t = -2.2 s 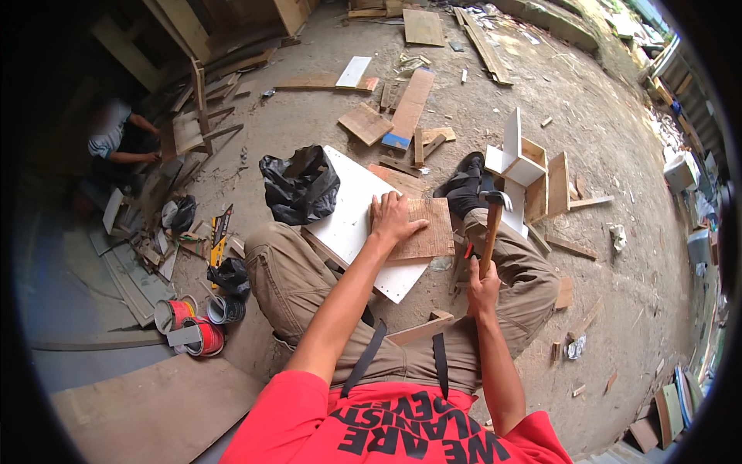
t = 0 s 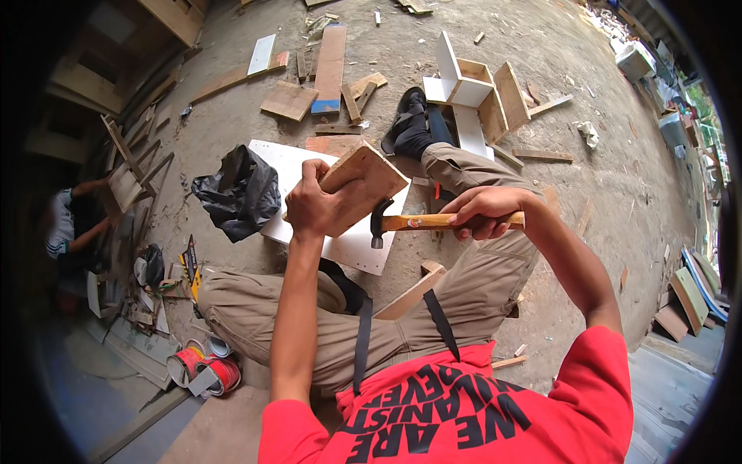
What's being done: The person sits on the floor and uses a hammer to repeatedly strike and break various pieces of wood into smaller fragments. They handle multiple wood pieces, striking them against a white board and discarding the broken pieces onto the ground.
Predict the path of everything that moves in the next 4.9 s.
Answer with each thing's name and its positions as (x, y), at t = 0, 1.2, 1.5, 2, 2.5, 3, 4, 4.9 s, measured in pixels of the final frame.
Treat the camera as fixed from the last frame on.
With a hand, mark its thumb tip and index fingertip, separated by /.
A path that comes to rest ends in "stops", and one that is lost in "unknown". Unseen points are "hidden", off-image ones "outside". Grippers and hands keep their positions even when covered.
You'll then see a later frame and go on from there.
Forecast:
claw hammer with wooden handle: (431, 222) (424, 196) (416, 207) (415, 213) (433, 179) (384, 158) (362, 159) (365, 140)
square brown wooden board: (354, 189) (353, 167) (346, 172) (342, 170) (349, 180) (355, 210) (361, 225) (366, 217)
left hand: (360, 182)/(324, 171) (331, 187)/(324, 197) (324, 189)/(319, 192) (322, 182)/(310, 187) (329, 179)/(318, 206) (345, 187)/(316, 180) (334, 159)/(317, 150) (356, 144)/(343, 135)
right hand: (455, 223)/(433, 226) (444, 221)/(430, 209) (433, 231)/(421, 213) (428, 229)/(419, 223) (435, 97)/(413, 160) (384, 54)/(384, 84) (360, 85)/(370, 110) (336, 65)/(353, 82)

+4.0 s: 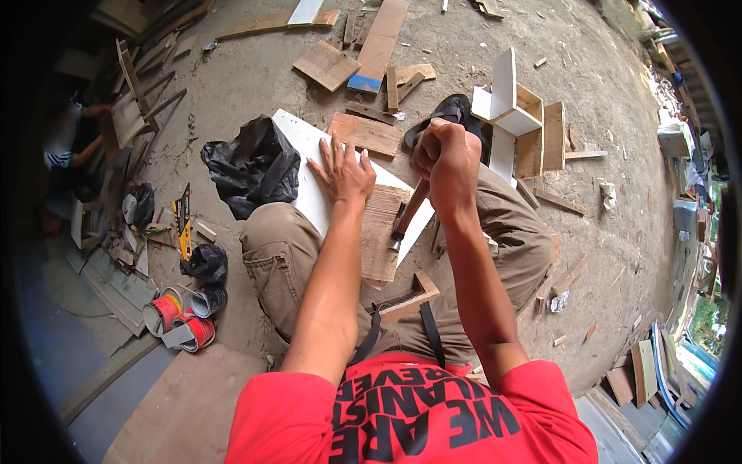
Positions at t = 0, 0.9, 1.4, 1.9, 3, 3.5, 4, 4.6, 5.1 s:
claw hammer with wooden handle: (413, 206) (418, 180) (413, 193) (419, 190) (483, 270) (475, 297) (452, 307) (450, 261) (428, 247)
square brown wooden board: (373, 230) (380, 224) (385, 223) (390, 222) (389, 218) (376, 227) (376, 227) (388, 225) (387, 215)
left hand: (363, 155)/(347, 138) (392, 147)/(380, 129) (390, 153)/(372, 163) (393, 154)/(379, 166) (394, 152)/(395, 148) (426, 215)/(430, 211) (251, 145)/(245, 143) (386, 224)/(340, 198) (385, 185)/(323, 168)
right hand: (436, 118)/(437, 153) (414, 79)/(428, 108) (422, 87)/(424, 121) (446, 111)/(443, 148) (556, 334)/(530, 338) (568, 362)/(545, 365) (531, 326)/(514, 338) (484, 237)/(472, 260) (453, 216)/(438, 231)

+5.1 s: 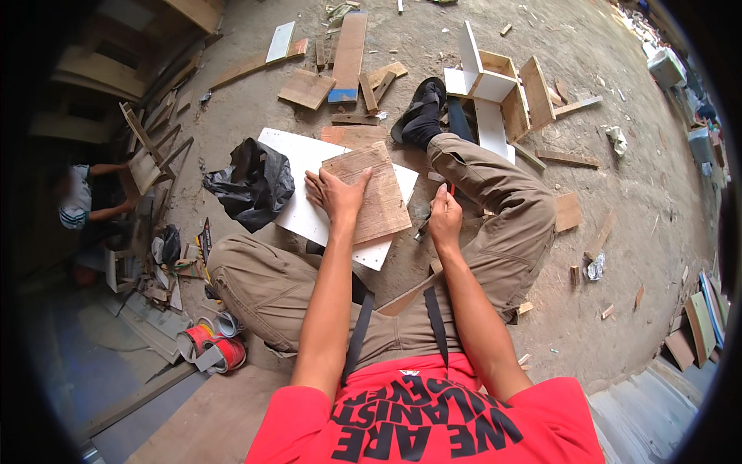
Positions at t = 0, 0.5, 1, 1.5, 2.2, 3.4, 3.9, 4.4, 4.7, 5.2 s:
claw hammer with wooden handle: (427, 225) (427, 230) (426, 220) (424, 241) (449, 210) (438, 217) (435, 223) (428, 228) (436, 234) (468, 210)
square brown wooden board: (366, 194) (370, 184) (356, 161) (333, 171) (336, 209) (343, 213) (342, 212) (340, 216) (344, 222) (335, 206)
left hand: (371, 175)/(312, 172) (358, 159)/(334, 147) (361, 177)/(342, 167) (347, 185)/(343, 173) (377, 223)/(373, 183) (363, 196)/(346, 175) (356, 182)/(342, 175) (353, 176)/(343, 176) (351, 166)/(346, 178) (296, 136)/(322, 159)
right hand: (442, 187)/(434, 208) (433, 231)/(438, 223) (422, 223)/(428, 218) (428, 257)/(432, 250) (452, 246)/(456, 225) (464, 255)/(457, 230) (451, 267)/(451, 239) (447, 271)/(446, 242) (459, 275)/(459, 248) (465, 281)/(457, 257)

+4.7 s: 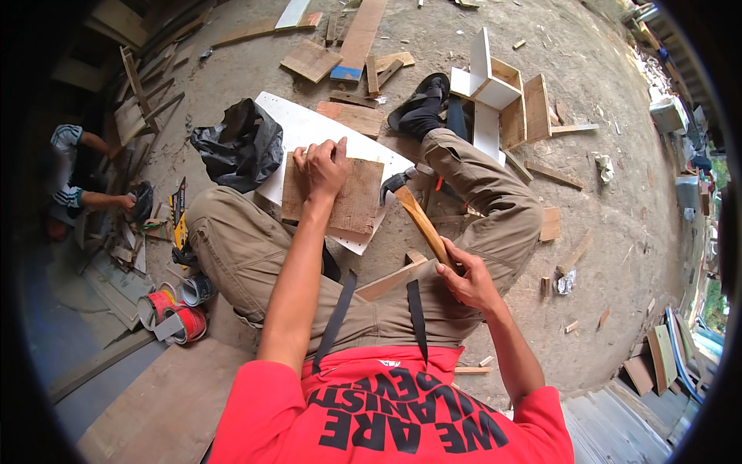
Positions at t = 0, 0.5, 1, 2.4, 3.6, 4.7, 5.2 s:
claw hammer with wooden handle: (423, 223) (464, 202) (410, 194) (387, 182) (576, 300) (458, 162) (370, 177)
square brown wooden board: (335, 195) (343, 173) (359, 151) (355, 141) (556, 262) (530, 267) (530, 267)
left hand: (346, 142)/(338, 154) (301, 99)/(321, 128) (322, 88)/(335, 113) (312, 102)/(330, 115) (449, 142)/(459, 155) (371, 137)/(379, 140) (332, 162)/(307, 155)
right hand: (441, 267)/(443, 240) (454, 271)/(446, 247) (446, 273)/(429, 261) (416, 242)/(413, 250) (566, 285)/(560, 292) (434, 189)/(433, 195) (371, 217)/(385, 206)

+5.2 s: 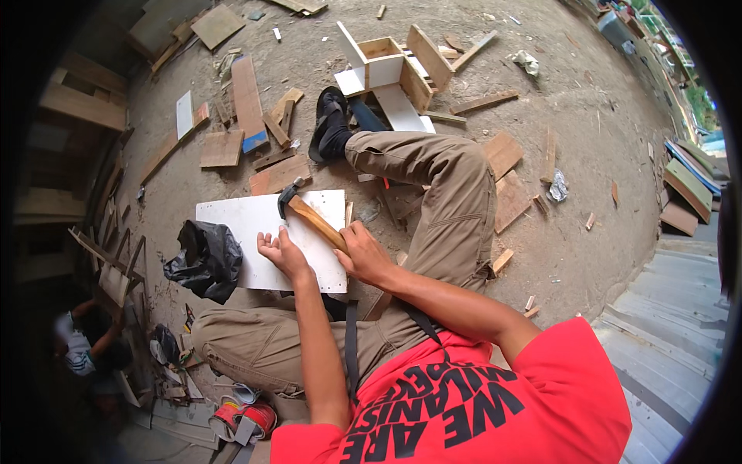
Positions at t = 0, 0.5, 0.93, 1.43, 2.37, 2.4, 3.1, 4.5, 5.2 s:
claw hammer with wooden handle: (315, 220) (329, 232) (329, 232) (329, 232) (321, 219) (321, 215) (318, 228) (330, 269) (320, 260)
short wooden stick: (481, 153) (481, 153) (478, 158) (452, 117) (262, 241) (262, 242) (274, 233) (265, 249) (255, 256)
left hand: (281, 228)/(260, 233) (304, 217)/(278, 206) (326, 216)/(321, 204) (357, 204)/(350, 190) (258, 243)/(284, 240) (258, 243)/(284, 241) (277, 232)/(295, 243) (268, 245)/(308, 238) (268, 237)/(262, 232)
right hand: (338, 252)/(344, 235) (501, 130)/(496, 134) (487, 170)/(489, 172) (461, 116)/(456, 117) (336, 235)/(344, 215) (339, 231)/(346, 213) (327, 247)/(325, 230) (353, 253)/(343, 279) (339, 256)/(335, 270)

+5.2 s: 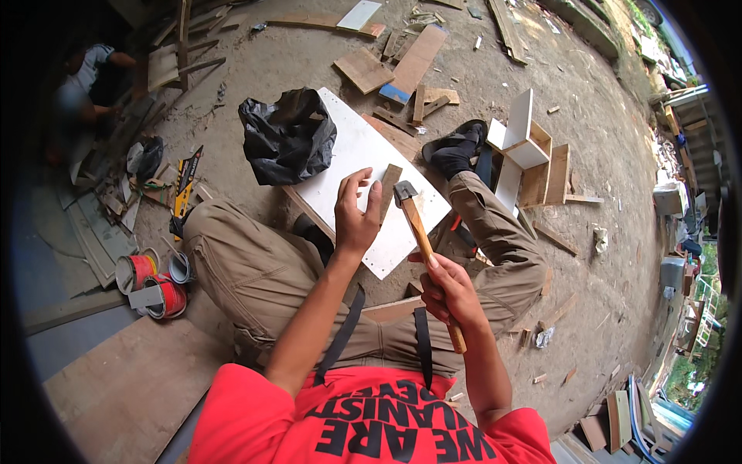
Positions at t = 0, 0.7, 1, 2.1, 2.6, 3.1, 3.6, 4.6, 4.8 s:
claw hammer with wooden handle: (424, 249) (419, 237) (448, 220) (402, 188) (509, 219) (610, 380) (570, 322) (463, 185) (441, 186)
short wooden stick: (386, 194) (382, 193) (382, 193) (381, 199) (491, 195) (529, 370) hidden hidden hidden
left hand: (376, 182)/(368, 170) (360, 187)/(377, 191) (273, 116)/(294, 122) (354, 161)/(353, 152) (394, 143)/(395, 136) (430, 166)/(435, 158) (427, 193)/(426, 181) (381, 172)/(379, 156) (380, 179)/(379, 160)
right hand: (434, 258)/(410, 262) (414, 263)/(432, 245) (430, 243)/(444, 231) (364, 203)/(402, 199) (477, 206)/(503, 206) (619, 359)/(615, 357) (559, 301)/(551, 273) (460, 188)/(465, 193) (447, 194)/(450, 196)

